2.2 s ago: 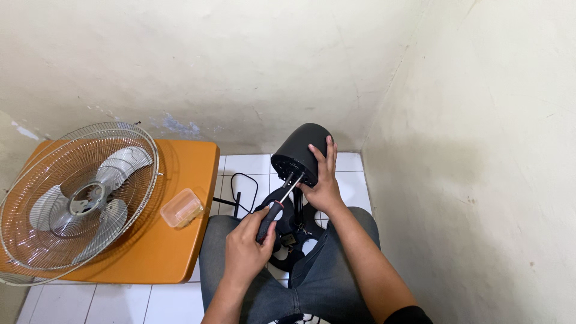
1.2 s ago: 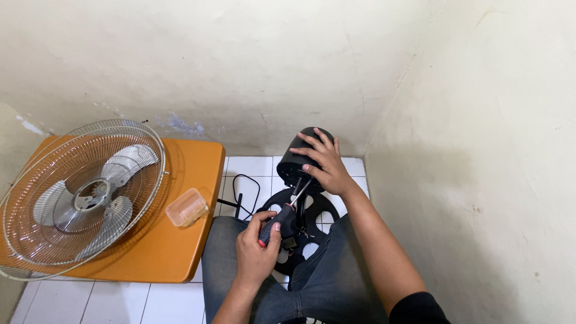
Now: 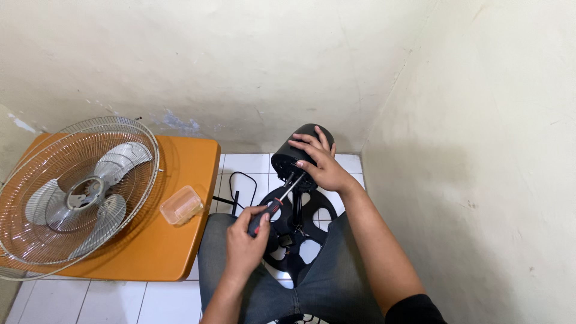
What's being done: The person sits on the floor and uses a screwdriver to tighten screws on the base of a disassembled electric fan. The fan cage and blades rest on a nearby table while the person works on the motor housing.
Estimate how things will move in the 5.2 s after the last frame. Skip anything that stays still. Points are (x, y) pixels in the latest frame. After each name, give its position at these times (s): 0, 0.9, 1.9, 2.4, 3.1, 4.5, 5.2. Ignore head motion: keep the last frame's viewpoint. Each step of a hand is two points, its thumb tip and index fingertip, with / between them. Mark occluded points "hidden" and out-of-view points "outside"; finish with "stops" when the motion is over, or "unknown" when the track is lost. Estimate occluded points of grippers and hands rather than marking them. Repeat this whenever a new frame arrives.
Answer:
left hand: (267, 216)/(265, 211) (268, 207)/(267, 200) (264, 214)/(261, 215) (272, 214)/(259, 205) (277, 216)/(269, 207) (274, 223)/(266, 212) (279, 218)/(273, 208)

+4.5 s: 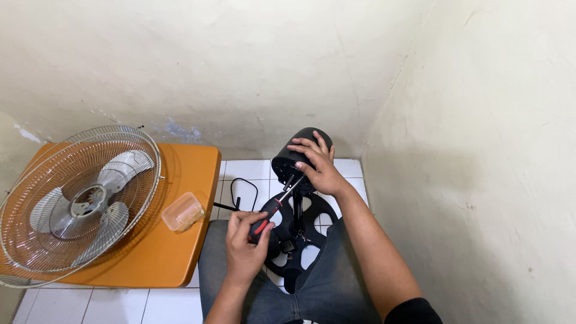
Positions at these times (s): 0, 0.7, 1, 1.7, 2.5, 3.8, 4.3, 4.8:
left hand: (272, 225)/(264, 214) (277, 220)/(271, 210) (266, 215)/(267, 211) (278, 219)/(266, 209) (277, 223)/(269, 213) (270, 220)/(260, 199) (267, 216)/(256, 200) (264, 214)/(258, 204)

